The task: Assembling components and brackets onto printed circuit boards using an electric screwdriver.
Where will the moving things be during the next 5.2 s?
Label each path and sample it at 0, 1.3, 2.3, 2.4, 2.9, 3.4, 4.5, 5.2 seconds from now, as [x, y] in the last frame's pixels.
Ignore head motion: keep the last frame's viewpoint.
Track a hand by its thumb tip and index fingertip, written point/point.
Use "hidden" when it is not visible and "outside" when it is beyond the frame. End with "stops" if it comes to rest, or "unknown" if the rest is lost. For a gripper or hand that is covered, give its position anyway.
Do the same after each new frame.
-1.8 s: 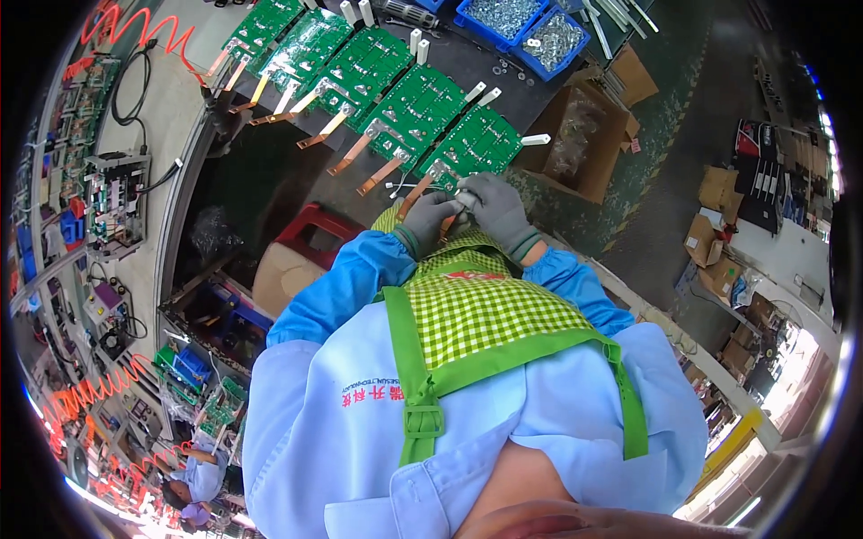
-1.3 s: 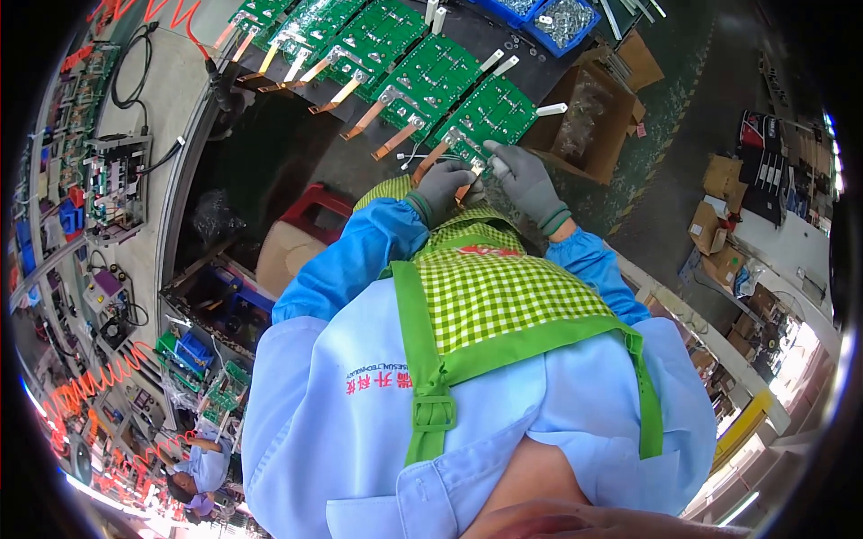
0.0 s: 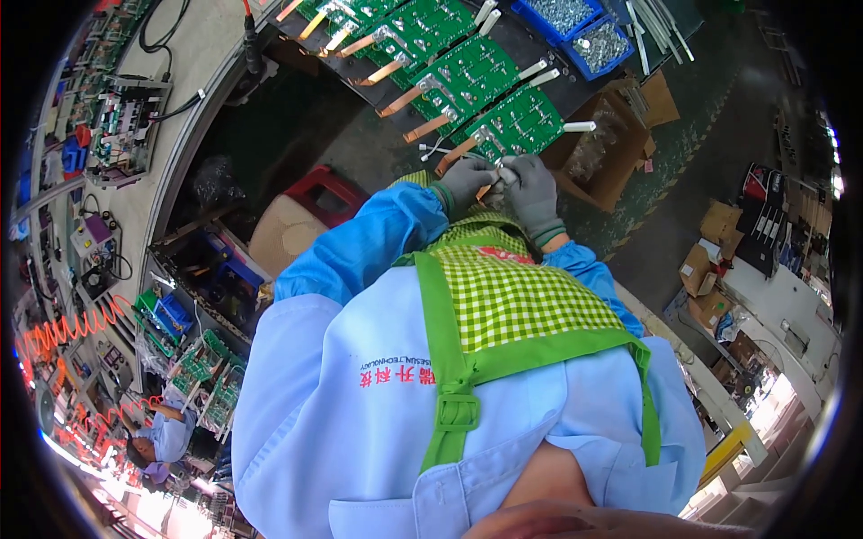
electric screwdriver with orange coiled cord: outside outside outside outside outside outside [677, 25] [631, 188]
left hand: [496, 174]/[499, 178] [486, 178]/[494, 177] [482, 186]/[483, 187] [482, 186]/[484, 186] [484, 185]/[486, 183] [465, 192]/[466, 191] [502, 7]/[506, 2] unknown
right hand: [508, 173]/[508, 164] [502, 176]/[507, 163] [586, 61]/[590, 51] [581, 56]/[585, 47] [575, 54]/[580, 52] [481, 11]/outside [667, 86]/[664, 67] [617, 221]/[629, 188]

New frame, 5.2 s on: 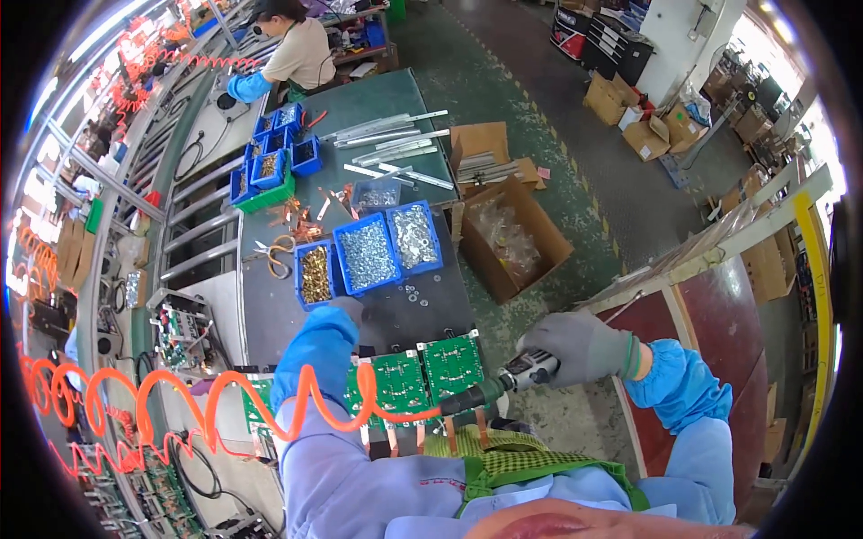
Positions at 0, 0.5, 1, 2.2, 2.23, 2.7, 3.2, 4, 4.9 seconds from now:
electric screwdriver with orange coiled cord: [519, 373] [480, 458] outside [191, 476] [192, 473] [205, 475] [194, 476] [198, 467] [216, 480]
small steel wrench: hidden hidden [301, 507] [325, 445] [326, 445] [322, 447] [316, 448] [317, 448] [341, 442]
right hand: [546, 376]/[526, 351] [518, 434]/[493, 418] [434, 503]/[385, 471] [219, 457]/[204, 430] [219, 455]/[205, 428] [229, 452]/[213, 428] [223, 459]/[206, 437] [224, 450]/[211, 430] [243, 454]/[227, 429]

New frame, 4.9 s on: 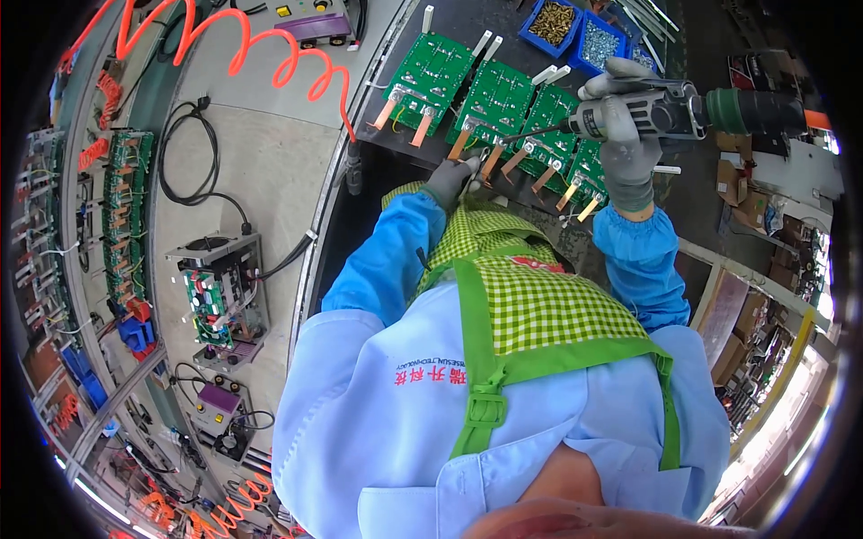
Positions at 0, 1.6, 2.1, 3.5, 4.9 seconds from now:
electric screwdriver with orange coiled cord: [666, 112] [661, 100] [686, 128] [689, 130] [703, 168]
small steel wrench: [473, 172] [482, 180] [504, 188] [497, 184] [527, 196]
left hand: [477, 163]/[483, 159] [486, 156]/[496, 153] [509, 157]/[520, 162] [509, 161]/[513, 168] [536, 174]/[542, 172]
right hand: [610, 102]/[618, 65] [616, 101]/[616, 62] [647, 117]/[653, 85] [655, 125]/[660, 93] [666, 158]/[669, 121]

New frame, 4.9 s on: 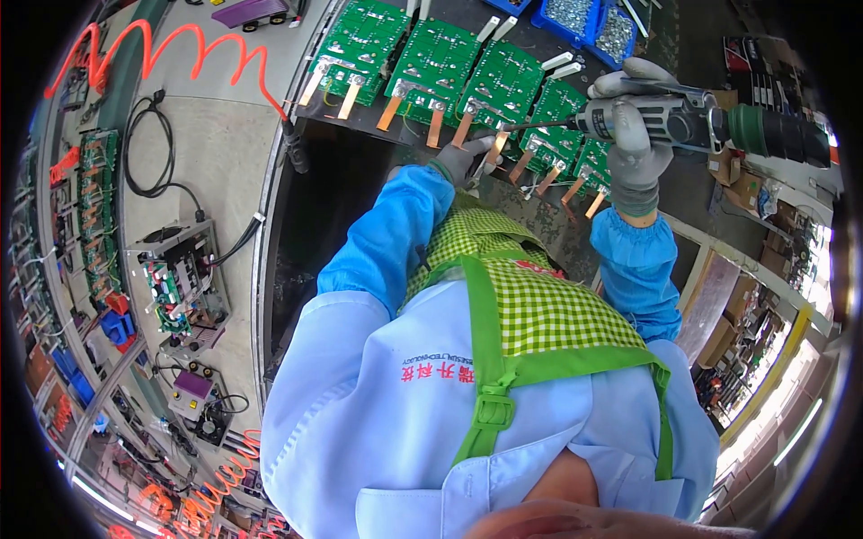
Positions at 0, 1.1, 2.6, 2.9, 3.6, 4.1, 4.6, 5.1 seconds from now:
electric screwdriver with orange coiled cord: [678, 121] [675, 124] [723, 142] [710, 146] [691, 159] [694, 154] [715, 167] [719, 186]
small steel wrench: [481, 164] [486, 170] [472, 178] [491, 184] [498, 184] [501, 183] [493, 179] [523, 191]
left hand: [490, 140]/[498, 137] [491, 134]/[502, 138] [482, 158]/[488, 155] [497, 148]/[503, 144] [508, 150]/[520, 151] [514, 150]/[524, 156] [509, 154]/[513, 165] [529, 160]/[538, 163]
right hand: [623, 107]/[628, 61] [625, 110]/[634, 65] [676, 136]/[688, 96] [669, 141]/[675, 100] [640, 148]/[656, 107] [641, 137]/[660, 107] [681, 155]/[687, 114] [690, 177]/[700, 138]

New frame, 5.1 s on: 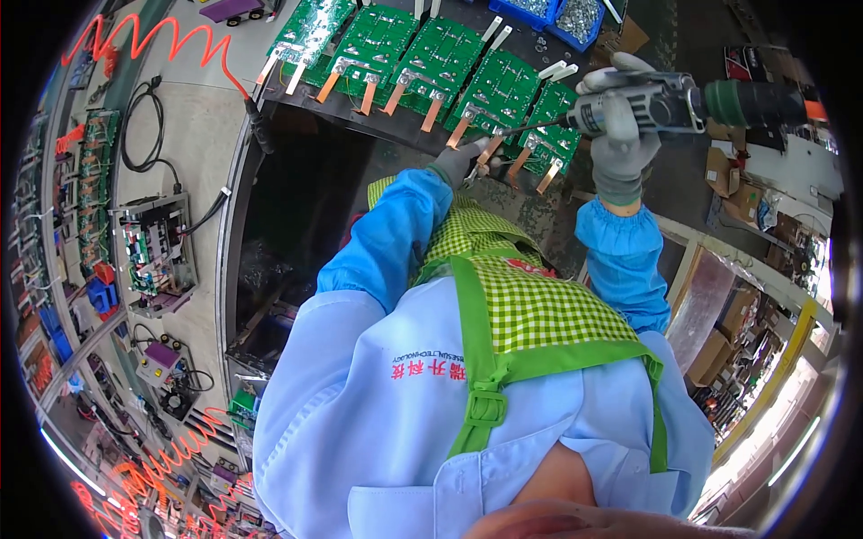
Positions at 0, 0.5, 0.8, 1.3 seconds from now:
right hand: [616, 97]/[625, 57] [607, 96]/[612, 53] [607, 98]/[614, 61] [595, 91]/[613, 62]

